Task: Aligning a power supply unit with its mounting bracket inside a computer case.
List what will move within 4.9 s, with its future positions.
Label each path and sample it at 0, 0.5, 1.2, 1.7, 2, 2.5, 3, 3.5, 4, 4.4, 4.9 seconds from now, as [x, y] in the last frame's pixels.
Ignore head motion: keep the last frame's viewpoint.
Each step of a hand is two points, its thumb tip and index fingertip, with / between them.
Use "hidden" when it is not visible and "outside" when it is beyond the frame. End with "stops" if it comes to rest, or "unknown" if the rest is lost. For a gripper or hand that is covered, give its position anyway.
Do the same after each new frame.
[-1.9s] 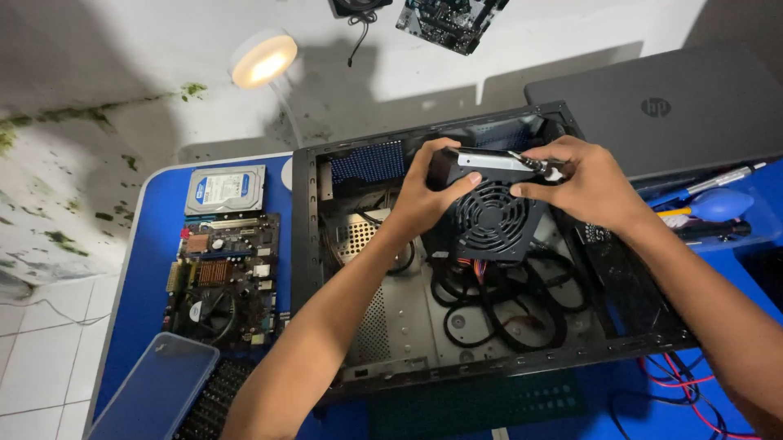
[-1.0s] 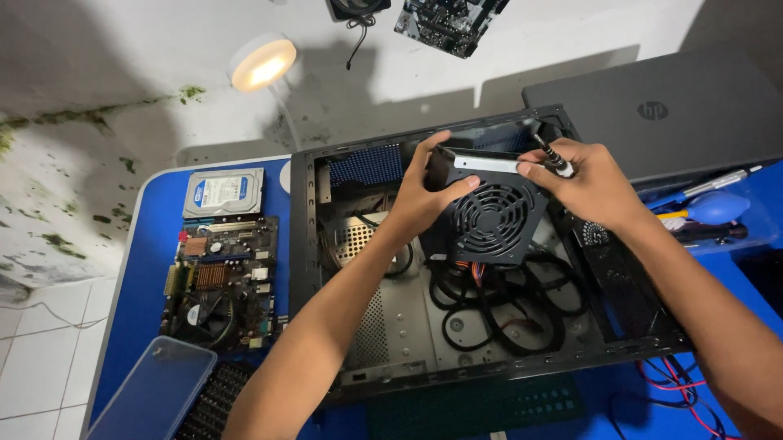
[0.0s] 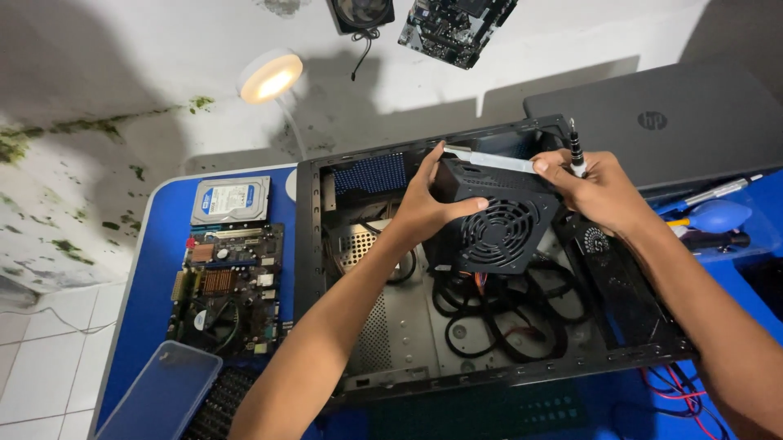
silver metal mounting bracket: [494, 160] [493, 171] [495, 176] [492, 177] [489, 180] [488, 181] [485, 180] stops
black and silver screwdriver: [576, 149] [571, 158] [570, 161] [510, 175] [494, 183] [495, 180] [537, 177] [489, 213] [491, 197] [494, 177] [495, 166]
left hand: [484, 209]/[440, 142] [491, 210]/[452, 138] [483, 200]/[468, 175] [487, 205]/[469, 170] [485, 205]/[464, 171] [481, 201]/[464, 172] [478, 201]/[462, 172] [476, 201]/[458, 172] [479, 207]/[464, 174] stops
right hand: [540, 163]/[532, 165] [528, 173]/[524, 164] [522, 193]/[519, 174] [495, 198]/[497, 174] [489, 201]/[501, 181] [486, 199]/[503, 189] [495, 278]/[485, 173] [495, 220]/[495, 175] [488, 215]/[500, 188] [484, 214]/[499, 184] [494, 204]/[502, 190]

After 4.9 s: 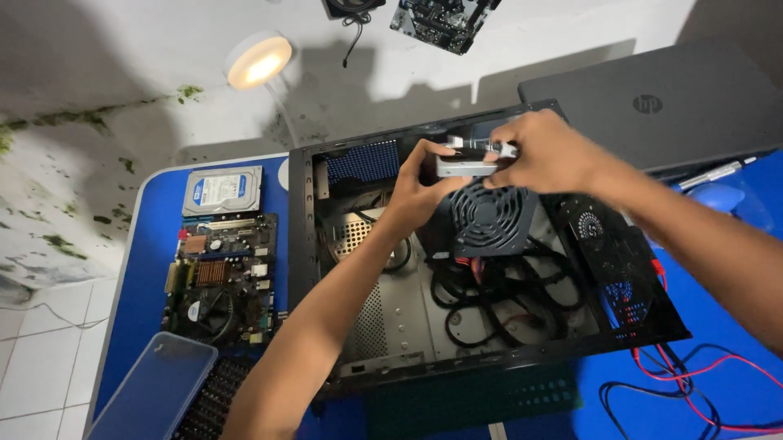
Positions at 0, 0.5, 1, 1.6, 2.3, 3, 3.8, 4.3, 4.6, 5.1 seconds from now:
silver metal mounting bracket: [473, 163] [478, 154] [495, 103] [489, 105] [484, 112] [481, 140] [487, 159] stops
black and silver screwdriver: [487, 145] [497, 151] [547, 97] [539, 104] [537, 118] [523, 146] [524, 164] [522, 164] [516, 165] [510, 167]
left hand: [473, 179]/[458, 155] [472, 179]/[452, 131] [474, 193]/[441, 132] [482, 198]/[456, 142] [486, 203]/[464, 145] [486, 213]/[446, 126] [477, 206]/[461, 142] [476, 203]/[457, 143] [481, 195]/[456, 142] [483, 187]/[457, 142]
right hand: [486, 184]/[495, 170] [490, 167]/[500, 161] [519, 108]/[525, 117] [519, 107]/[516, 107] [515, 121]/[509, 116] [504, 155]/[494, 142] [506, 170]/[498, 162] [504, 174]/[497, 163] [500, 176]/[496, 164] [495, 181]/[491, 163]

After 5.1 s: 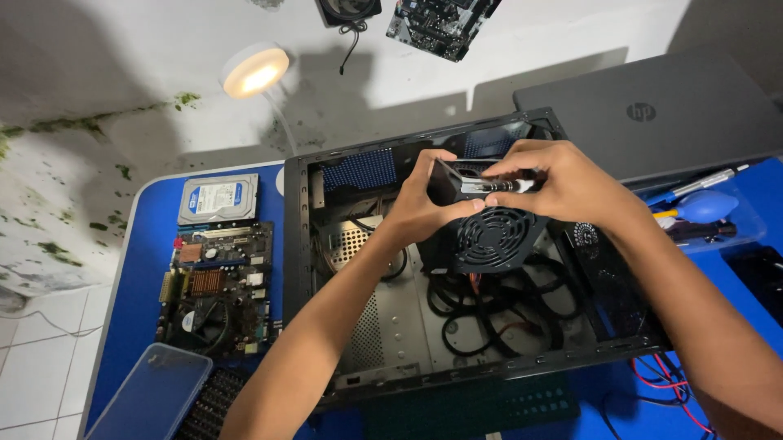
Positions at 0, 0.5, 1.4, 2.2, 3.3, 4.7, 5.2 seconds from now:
silver metal mounting bracket: [482, 176] [481, 178] [492, 182] [487, 188] [490, 192] [494, 195] [501, 198]
black and silver screwdriver: [507, 185] [509, 182] [514, 197] [524, 187] [535, 180] [534, 219] [568, 145]
left hand: [480, 205]/[453, 158] [482, 207]/[456, 161] [477, 214]/[459, 178] [471, 216]/[445, 183] [474, 219]/[450, 188] stops
right hand: [491, 199]/[488, 180] [485, 200]/[486, 191] [506, 213]/[506, 189] [506, 218]/[514, 202] [516, 223]/[513, 210] [516, 221]/[515, 211] [558, 156]/[566, 184]

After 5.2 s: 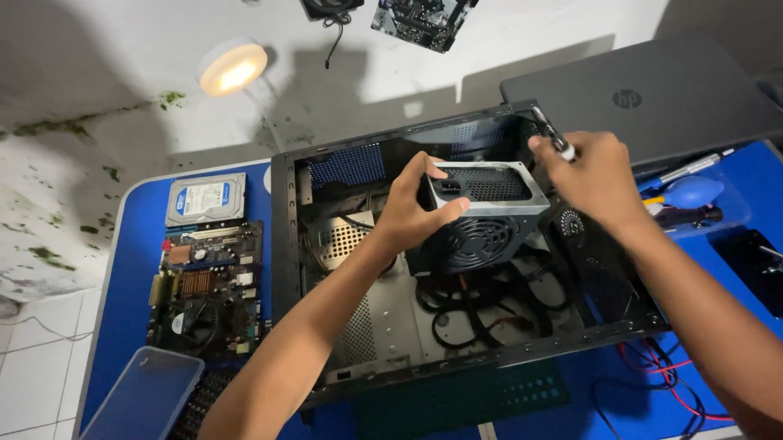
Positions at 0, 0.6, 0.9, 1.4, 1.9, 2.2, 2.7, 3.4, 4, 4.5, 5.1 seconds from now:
black and silver screwdriver: [553, 133] [526, 144] [532, 140] [528, 138] [527, 137] [531, 137] [556, 125] [535, 129] [535, 134] [535, 131] [528, 129]
left hand: [462, 200]/[437, 180] [454, 195]/[437, 183] [437, 175]/[439, 184] [437, 176]/[438, 163] [432, 174]/[438, 153] [435, 174]/[439, 150] [451, 187]/[443, 147] [439, 153]/[439, 173] [438, 161]/[439, 188] [438, 165]/[433, 192] [412, 131]/[435, 160]
right hand: [543, 144]/[551, 173] [503, 154]/[511, 174] [507, 154]/[514, 168] [507, 156]/[517, 170] [504, 156]/[525, 175] [503, 158]/[525, 172] [529, 137]/[537, 165] [523, 148]/[522, 173] [491, 148]/[502, 154] [494, 149]/[503, 160] [480, 142]/[492, 157]

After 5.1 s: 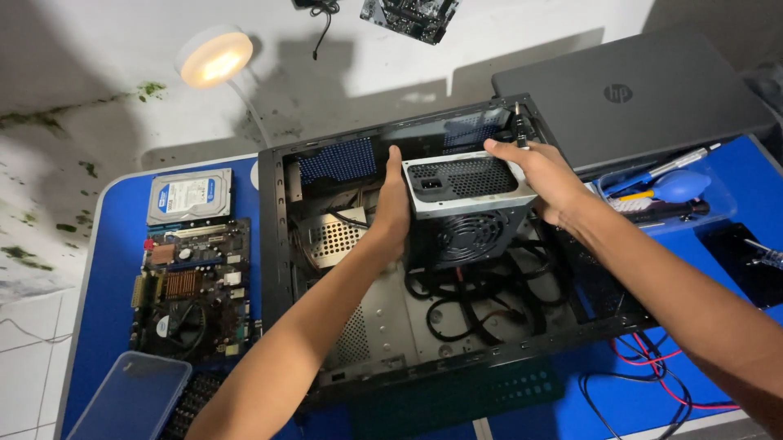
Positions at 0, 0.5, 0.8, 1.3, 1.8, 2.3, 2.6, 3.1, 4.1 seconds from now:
black power supply unit: [466, 211] [464, 209] [463, 199] [446, 190] [445, 188] [437, 188] [441, 185] [460, 180] [461, 180]
silver metal mounting bracket: [469, 182] [466, 176] [467, 165] [450, 146] [449, 143] [442, 143] [441, 143] [469, 110] [452, 105]
black and silver screwdriver: [520, 127] [522, 127] [535, 121] hidden hidden hidden hidden hidden hidden
left hand: [403, 130]/[426, 158] [455, 227]/[416, 168] [455, 221]/[413, 158] [450, 206]/[396, 147] [449, 196]/[393, 145] [447, 191]/[378, 147] [452, 197]/[385, 153] [502, 191]/[419, 125] [449, 173]/[412, 139]
right hand: [472, 140]/[484, 154] [483, 141]/[499, 149] [510, 129]/[506, 149] [460, 167]/[476, 179] [448, 198]/[472, 202] [468, 241]/[486, 201] [427, 239]/[500, 166] [479, 177]/[462, 151] [534, 142]/[491, 151]

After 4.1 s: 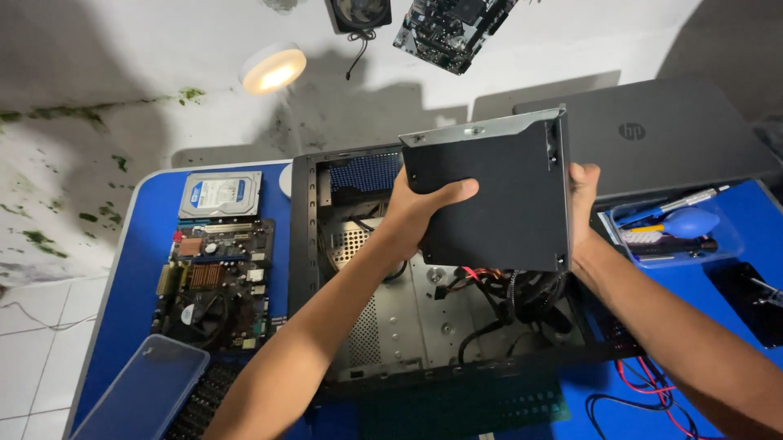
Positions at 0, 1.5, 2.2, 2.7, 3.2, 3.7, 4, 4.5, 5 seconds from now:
silver metal mounting bracket: [487, 127] [497, 149] [480, 144] [482, 139] [482, 141] [480, 153] [476, 156] stops
left hand: [482, 186]/[444, 156] [490, 217]/[414, 121] [479, 211]/[413, 133] [491, 212]/[416, 134] [495, 215]/[420, 143] [507, 212]/[426, 152] [503, 203]/[428, 149] [503, 216]/[442, 149] [503, 211]/[439, 149]
right hand: [561, 166]/[519, 171] [578, 138]/[521, 141] [454, 181]/[473, 136] [537, 119]/[509, 129] [531, 119]/[507, 140] [510, 141]/[497, 155] [476, 181]/[485, 154] [471, 210]/[489, 172] [468, 202]/[488, 165]

